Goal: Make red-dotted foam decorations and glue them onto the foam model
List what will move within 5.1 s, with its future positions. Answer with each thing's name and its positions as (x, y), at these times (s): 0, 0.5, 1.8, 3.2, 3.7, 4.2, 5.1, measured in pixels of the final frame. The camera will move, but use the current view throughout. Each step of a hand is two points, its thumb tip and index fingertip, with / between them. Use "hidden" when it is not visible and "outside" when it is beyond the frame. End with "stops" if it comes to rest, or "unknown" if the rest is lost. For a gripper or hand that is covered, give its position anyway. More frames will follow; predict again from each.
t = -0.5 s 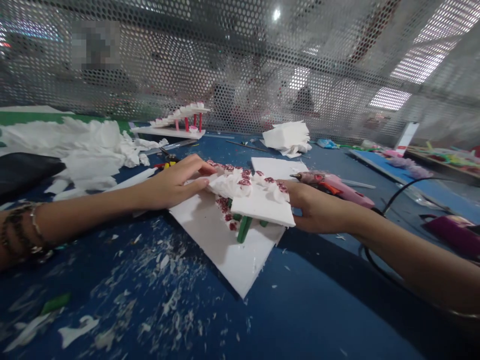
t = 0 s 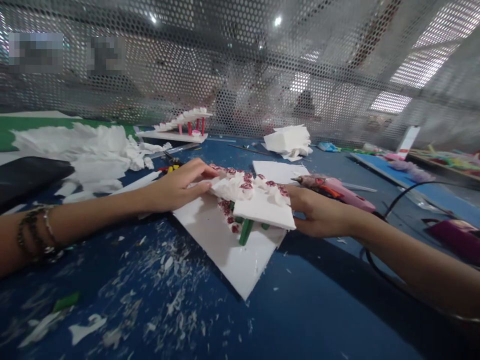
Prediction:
white foam model with green pillars and red decorations: (243, 213) (233, 213) (213, 201) (192, 186) (186, 180) (208, 153) (218, 150)
white tissue sheet: hidden (138, 199) (138, 199) (138, 199) (133, 199) (159, 193) (159, 149)
left hand: (212, 183)/(218, 177) (203, 197)/(216, 172) (202, 166)/(238, 145) (148, 208)/(153, 183) (143, 213)/(146, 193) (147, 213)/(144, 198) (158, 136)/(161, 145)
right hand: (281, 218)/(273, 229) (272, 228)/(267, 221) (247, 166)/(208, 143) (236, 176)/(220, 151) (202, 183)/(214, 202) (222, 163)/(225, 170) (229, 160)/(236, 168)

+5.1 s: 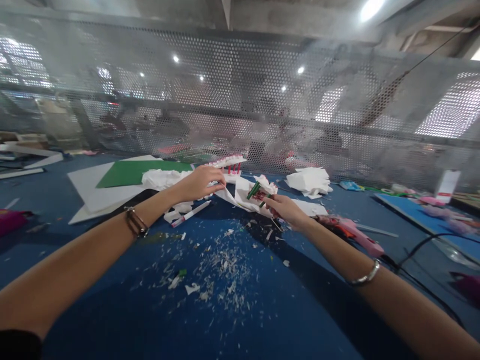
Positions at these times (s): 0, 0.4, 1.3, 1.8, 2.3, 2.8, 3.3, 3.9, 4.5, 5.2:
white foam model with green pillars and red decorations: (255, 194) (266, 182) (244, 202) stops
white tissue sheet: (227, 195) (237, 191) (222, 217) (222, 231) (244, 244) (266, 256) (263, 258) (261, 256) stops
left hand: (225, 187)/(224, 190) (221, 164)/(222, 166) (223, 194)/(233, 181) (213, 192)/(213, 177) (280, 256)/(294, 225) (225, 246)/(230, 251) (222, 263)/(225, 272) (234, 283)/(234, 288) (235, 272)/(227, 277) (233, 271)/(226, 272)
right hand: (261, 200)/(266, 206) (268, 183)/(274, 192) (257, 236)/(249, 208) (259, 250)/(261, 263) (271, 253)/(265, 226) (292, 267)/(283, 263) (298, 254)/(280, 260) (241, 288)/(244, 287) (241, 280)/(249, 287) (248, 280)/(255, 288)

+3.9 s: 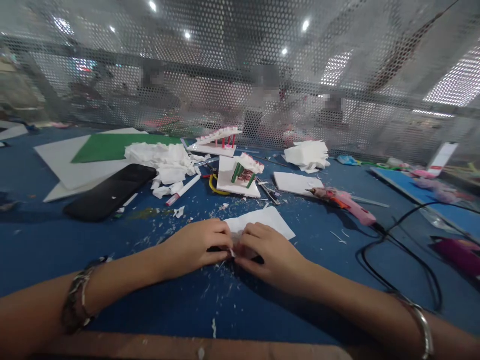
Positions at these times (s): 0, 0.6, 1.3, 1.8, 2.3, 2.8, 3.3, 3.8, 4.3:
white tissue sheet: (257, 227) (255, 227) (255, 227) (252, 229) (253, 225) (247, 222) (242, 235) (239, 235) (238, 233)
left hand: (229, 253)/(229, 258) (231, 243)/(222, 248) (228, 242)/(221, 244) (221, 243)/(226, 240) (224, 250)/(229, 241) (226, 247)/(231, 247) (232, 266)/(232, 273) (236, 279)/(228, 283) (229, 268)/(221, 274)
right hand: (236, 257)/(239, 256) (237, 250)/(244, 256) (243, 250)/(250, 257) (240, 256)/(237, 250) (242, 252)/(236, 249) (245, 246)/(245, 252) (250, 262)/(249, 267) (242, 280)/(247, 276) (241, 270)/(244, 276)

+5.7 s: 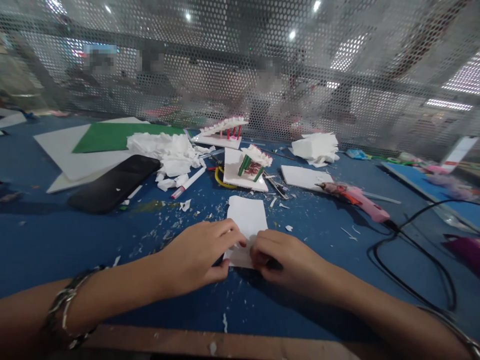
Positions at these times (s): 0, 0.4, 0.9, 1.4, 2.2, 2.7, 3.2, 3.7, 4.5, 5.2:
white tissue sheet: (246, 229) (246, 229) (246, 228) (247, 225) (246, 226) (247, 227) (246, 226) (247, 226) (250, 220) (244, 223)
left hand: (223, 257)/(241, 252) (233, 273)/(237, 262) (235, 267)/(239, 262) (239, 263)/(234, 261) (235, 257)/(230, 259) (236, 257)/(229, 258) (234, 262)/(238, 266) (239, 267)/(241, 261) (256, 261)/(249, 260) (265, 253)/(253, 251)
right hand: (262, 264)/(256, 268) (259, 274)/(255, 269) (259, 269)/(254, 267) (250, 264)/(253, 270) (250, 261)/(251, 264) (252, 258)/(252, 260) (255, 260)/(249, 266) (260, 262)/(259, 269) (261, 266)/(258, 265) (268, 249)/(266, 254)

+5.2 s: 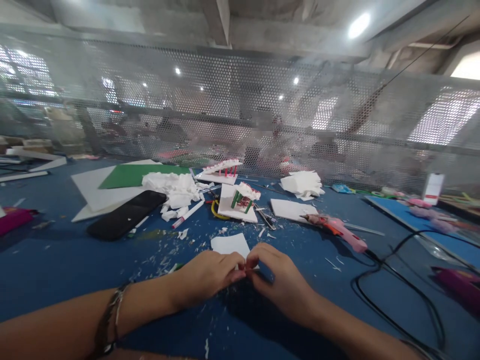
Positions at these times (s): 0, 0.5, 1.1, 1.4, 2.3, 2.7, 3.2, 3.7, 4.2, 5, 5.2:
white tissue sheet: (231, 247) (235, 264) (230, 269) (233, 278) (240, 284) (239, 286) (237, 279) (237, 279) (237, 281) (242, 290) (242, 288)
left hand: (247, 275)/(239, 276) (250, 268)/(241, 276) (241, 249)/(236, 257) (243, 262)/(238, 265) (241, 269)/(243, 276) (246, 274)/(242, 278) (242, 263)/(246, 271) (241, 264)/(243, 270) (242, 268)/(243, 266) (246, 275)/(246, 279) (244, 268)/(243, 276)
right hand: (251, 271)/(248, 275) (249, 269)/(247, 261) (240, 263)/(238, 261) (240, 269)/(237, 268) (245, 266)/(247, 271) (243, 267)/(246, 272) (248, 262)/(249, 268) (247, 262)/(249, 267) (245, 267)/(246, 270) (245, 269)/(250, 274) (246, 265)/(249, 271)

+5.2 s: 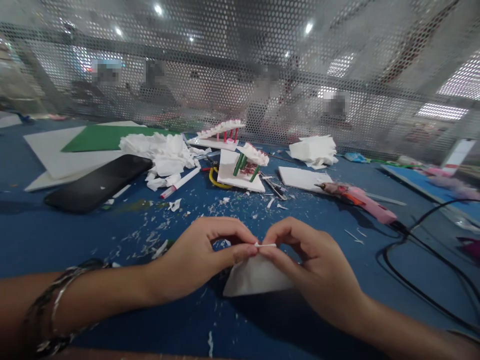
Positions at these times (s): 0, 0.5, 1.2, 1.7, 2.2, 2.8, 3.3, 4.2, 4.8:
white tissue sheet: (257, 274) (251, 276) (255, 287) (257, 284) (254, 284) (252, 294) (258, 302) (231, 283) (240, 239)
left hand: (257, 249)/(257, 259) (255, 246)/(253, 256) (252, 250)/(258, 263) (256, 254)/(264, 261) (255, 254)/(257, 259) (257, 251)/(253, 254) (260, 265)/(267, 266) (256, 211)/(251, 212) (249, 201)/(249, 200)
right hand: (261, 245)/(265, 252) (260, 258)/(253, 255) (261, 254)/(263, 257) (258, 249)/(268, 259) (263, 251)/(267, 254) (262, 250)/(262, 254) (265, 260)/(270, 268) (252, 251)/(255, 277) (261, 229)/(268, 194)

